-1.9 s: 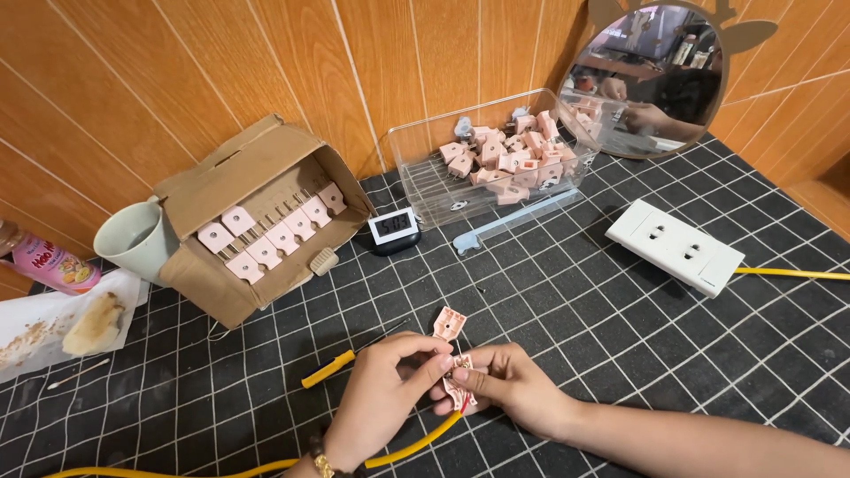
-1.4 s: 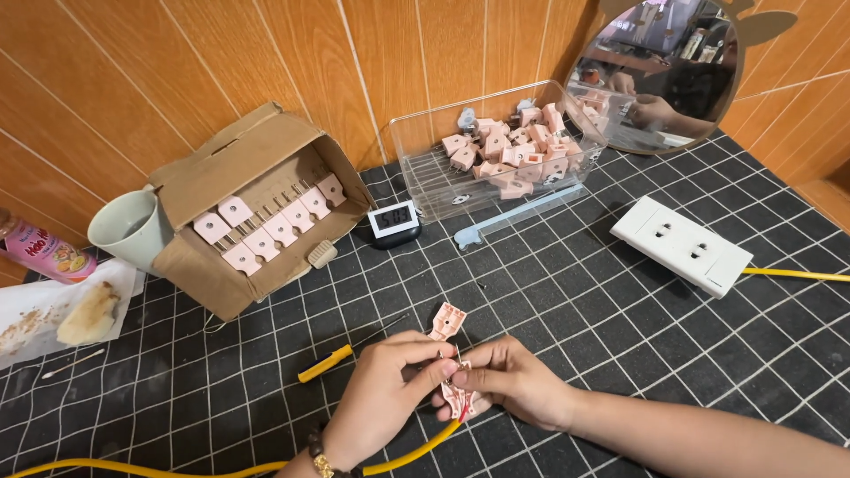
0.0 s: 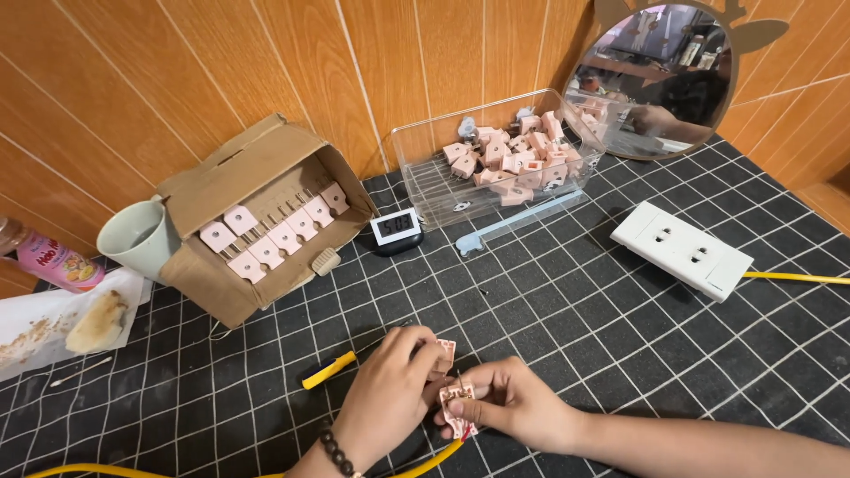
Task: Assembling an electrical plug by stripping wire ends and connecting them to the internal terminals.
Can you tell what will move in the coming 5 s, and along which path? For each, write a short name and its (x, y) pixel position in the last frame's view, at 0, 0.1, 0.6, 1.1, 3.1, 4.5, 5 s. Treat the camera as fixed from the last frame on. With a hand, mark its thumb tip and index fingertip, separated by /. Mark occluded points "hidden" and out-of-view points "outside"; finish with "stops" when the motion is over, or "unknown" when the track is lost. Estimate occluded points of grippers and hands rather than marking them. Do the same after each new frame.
pink plug body with prongs: (458, 409) (458, 406) (467, 375) (465, 371) (499, 442) (457, 373) (455, 376)
pink plug cover: (444, 353) (437, 352) (415, 356) (402, 395) hidden (457, 371) (455, 374)
yellow plug cable: (398, 474) (401, 471) (243, 461) (222, 461) (404, 460) (243, 448) (242, 449)
left hand: (435, 383)/(442, 361) (438, 378)/(434, 351) (410, 360)/(412, 325) (388, 425)/(416, 379) (449, 328)/(455, 318) (461, 392)/(454, 360) (457, 391)/(451, 367)
right hand: (448, 413)/(438, 416) (448, 407)/(438, 413) (462, 370)/(446, 371) (458, 365)/(444, 370) outside/(436, 455) (450, 404)/(436, 379) (447, 406)/(434, 385)

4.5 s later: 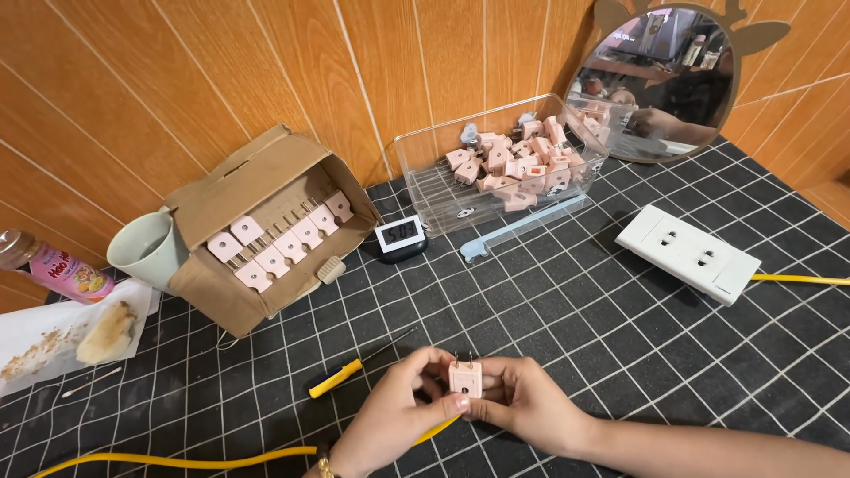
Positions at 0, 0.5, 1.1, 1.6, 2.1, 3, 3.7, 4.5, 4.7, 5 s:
pink plug body with prongs: (465, 381) (463, 384) (473, 360) stops
yellow-handled screwdriver: (349, 369) (349, 369) (352, 370) (400, 403) (410, 406) (428, 406) (431, 412) (434, 403) stops
yellow plug cable: (252, 459) (252, 460) (313, 441) (232, 459) (242, 457) (248, 452) (251, 455) (244, 454) (245, 453) (251, 453)
left hand: (469, 401)/(462, 368) (465, 400)/(458, 376) (347, 384)/(359, 360) (407, 425)/(412, 387) (415, 403)/(406, 402) (454, 437)/(435, 396) (439, 427)/(439, 428) (442, 421)/(440, 417) (451, 427)/(425, 393) (454, 424)/(432, 398)
right hand: (458, 413)/(444, 388) (455, 415)/(441, 394) (465, 381)/(449, 360) (464, 382)/(448, 361) (464, 383)/(447, 362) (461, 385)/(447, 365) stops

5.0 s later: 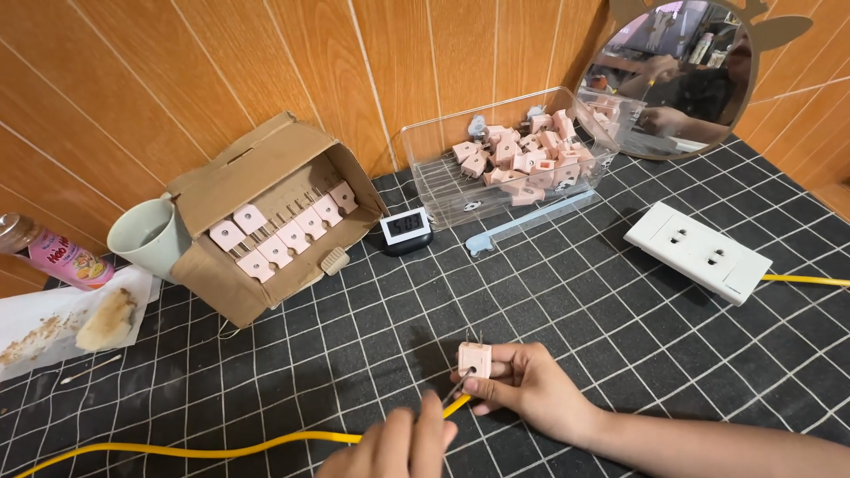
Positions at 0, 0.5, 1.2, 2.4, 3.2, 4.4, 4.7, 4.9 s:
pink plug body with prongs: (474, 362) (475, 360) (474, 364) (474, 366) (507, 365) (451, 383) (456, 382) (459, 385)
yellow-handled screwdriver: (445, 402) (438, 425) (425, 412) (443, 399) (347, 339) stops
white power socket box: (697, 252) (697, 252) (697, 252) (697, 252) (697, 252) (491, 388) stops
yellow plug cable: (252, 450) (245, 448) (245, 450) (240, 453) (274, 451) (261, 460) (272, 448) (279, 441)
left hand: (461, 426)/(438, 399) (454, 429)/(452, 427) (435, 417)/(413, 414) (437, 400)/(427, 419) (504, 438)/(495, 425) (463, 395)/(450, 360) (478, 383)/(461, 365) (472, 404)/(457, 347)
right hand: (465, 388)/(450, 368) (467, 383)/(451, 361) (466, 390)/(449, 370) (466, 393)/(452, 374) (507, 366)/(491, 343) (530, 424)/(492, 315) (511, 427)/(485, 321) (514, 426)/(496, 309)

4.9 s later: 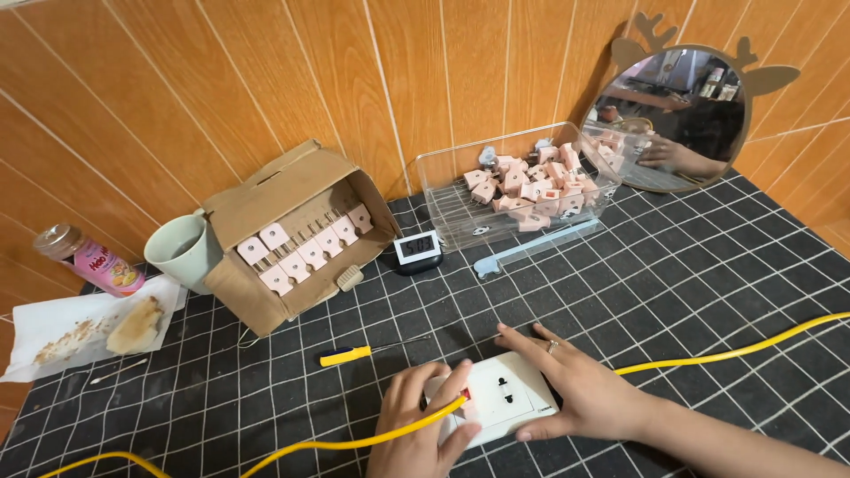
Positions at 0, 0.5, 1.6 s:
yellow plug cable: (292, 447) (314, 448) (314, 448)
left hand: (477, 420)/(463, 364) (193, 414)/(162, 381) (153, 337)/(98, 326)
right hand: (517, 444)/(501, 329) (515, 437)/(487, 355) (516, 439)/(489, 354)

